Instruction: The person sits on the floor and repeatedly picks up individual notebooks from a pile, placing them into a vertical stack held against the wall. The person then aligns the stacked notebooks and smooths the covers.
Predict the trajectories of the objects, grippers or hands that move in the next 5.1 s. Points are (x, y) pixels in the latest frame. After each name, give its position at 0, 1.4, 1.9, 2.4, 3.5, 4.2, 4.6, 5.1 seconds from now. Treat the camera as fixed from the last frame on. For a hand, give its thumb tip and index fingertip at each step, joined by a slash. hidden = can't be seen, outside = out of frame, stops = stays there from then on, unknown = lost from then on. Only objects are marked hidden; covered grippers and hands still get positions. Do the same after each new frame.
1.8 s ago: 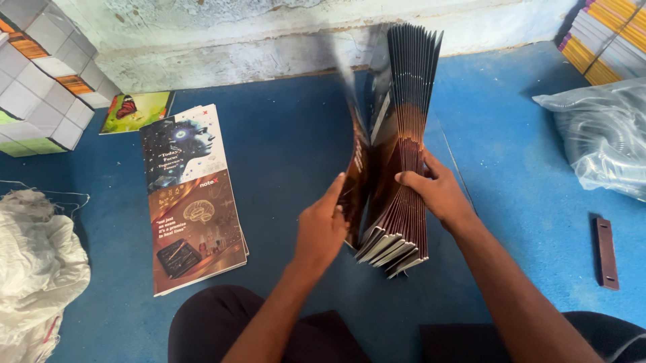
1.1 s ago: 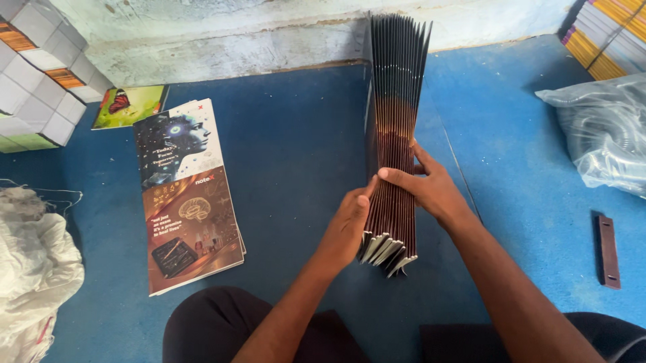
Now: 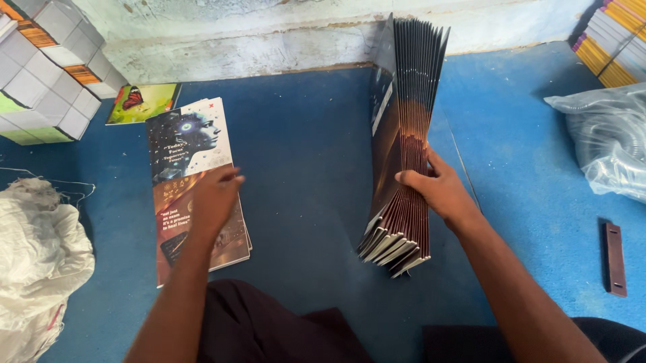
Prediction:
notebook with blue face and brown brain cover: (197, 185) (198, 184) (216, 170) (281, 147) (389, 139) (381, 147) hidden hidden
left hand: (238, 179)/(234, 171) (213, 247)/(162, 251) (202, 220)/(189, 214) (271, 190)/(256, 159) (383, 203)/(389, 163) (361, 180)/(391, 173) (363, 179)/(392, 179) (337, 167)/(339, 168)

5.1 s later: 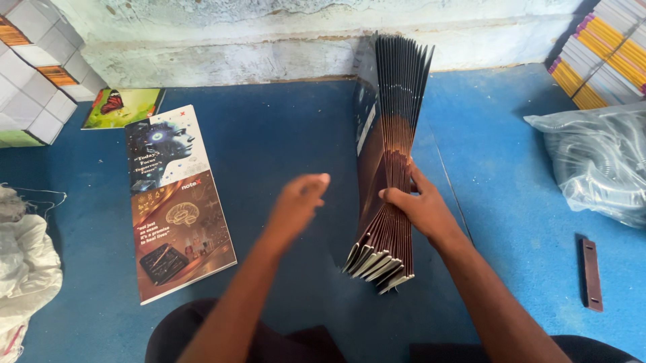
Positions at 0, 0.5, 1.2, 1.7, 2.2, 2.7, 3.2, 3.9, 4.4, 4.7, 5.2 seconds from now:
bundle of dark blue and brown notebooks: (393, 159) (392, 161) (391, 161) (392, 161) (392, 160) (394, 162) (387, 161) (400, 171) (410, 178) (407, 178) (403, 170)
notebook with blue face and brown brain cover: (180, 197) (180, 197) (183, 194) (188, 175) (268, 158) (360, 156) (364, 161) hidden hidden hidden hidden
left hand: (324, 181)/(326, 181) (207, 207)/(195, 193) (174, 258)/(145, 258) (178, 221)/(164, 203) (244, 204)/(235, 173) (350, 199)/(348, 163) (415, 248)/(365, 189) (441, 259)/(373, 196) (461, 283)/(385, 209) (396, 218)/(403, 211) (389, 140)/(380, 136)
right hand: (386, 194)/(405, 163) (387, 192)/(401, 160) (386, 194)/(407, 161) (386, 193)/(402, 163) (385, 194)/(407, 163) (385, 193)/(403, 160) (379, 182)/(395, 163) (392, 200)/(422, 198) (399, 221)/(439, 185) (408, 226)/(434, 187) (401, 224)/(432, 180)

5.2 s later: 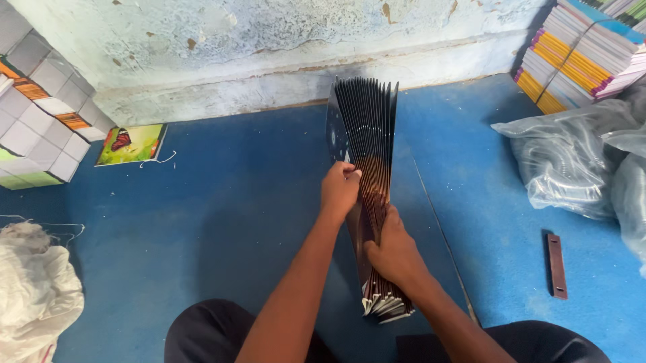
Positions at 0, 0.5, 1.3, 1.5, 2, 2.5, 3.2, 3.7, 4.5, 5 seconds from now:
left hand: (359, 170)/(353, 166) (353, 175)/(343, 166) (339, 163)/(338, 128) (341, 164)/(348, 131) (342, 157)/(341, 141) (354, 153)/(334, 144) (344, 159)/(345, 133) (345, 158)/(345, 145) (349, 153)/(341, 148) (349, 158)/(352, 138)

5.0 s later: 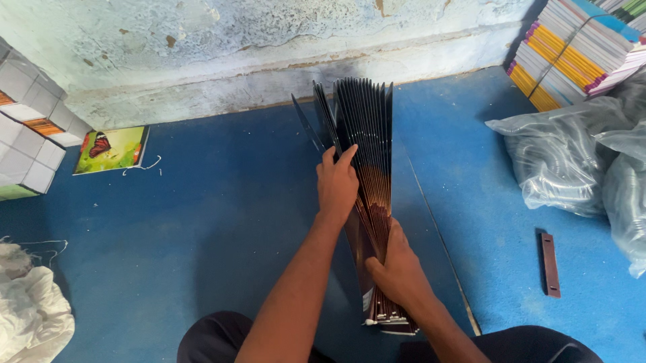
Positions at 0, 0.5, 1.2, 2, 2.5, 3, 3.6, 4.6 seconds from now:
left hand: (350, 167)/(354, 146) (351, 164)/(350, 150) (359, 161)/(346, 153) (354, 162)/(351, 143) (354, 161)/(350, 150) (361, 159)/(349, 153) (357, 161)/(350, 142) (362, 154)/(353, 151)

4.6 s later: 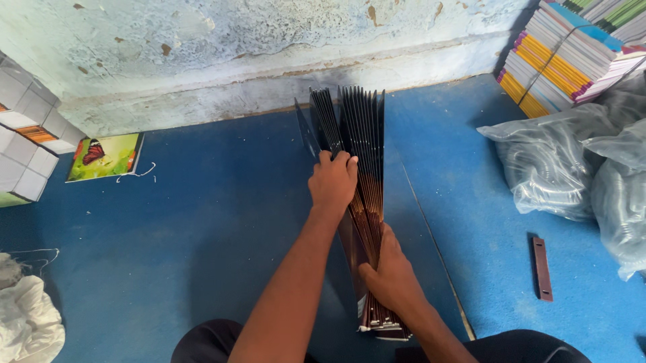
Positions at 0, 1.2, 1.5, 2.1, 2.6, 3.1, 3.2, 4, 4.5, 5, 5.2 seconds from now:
left hand: (355, 160)/(346, 156) (349, 169)/(353, 148) (351, 167)/(348, 152) (358, 164)/(345, 155) (353, 166)/(346, 149) (355, 169)/(359, 149) (355, 168)/(357, 150) (366, 165)/(349, 154) (358, 168)/(349, 153) (359, 170)/(363, 148) (361, 168)/(360, 152)

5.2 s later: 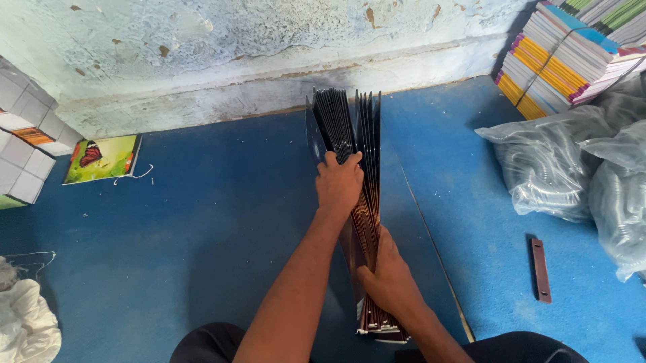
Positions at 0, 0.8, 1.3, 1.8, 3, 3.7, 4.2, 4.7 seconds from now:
left hand: (359, 169)/(358, 153) (367, 167)/(352, 155) (360, 168)/(354, 147) (360, 171)/(364, 151) (365, 167)/(356, 153) (362, 169)/(367, 152) (370, 163)/(362, 154) (376, 171)/(384, 175)

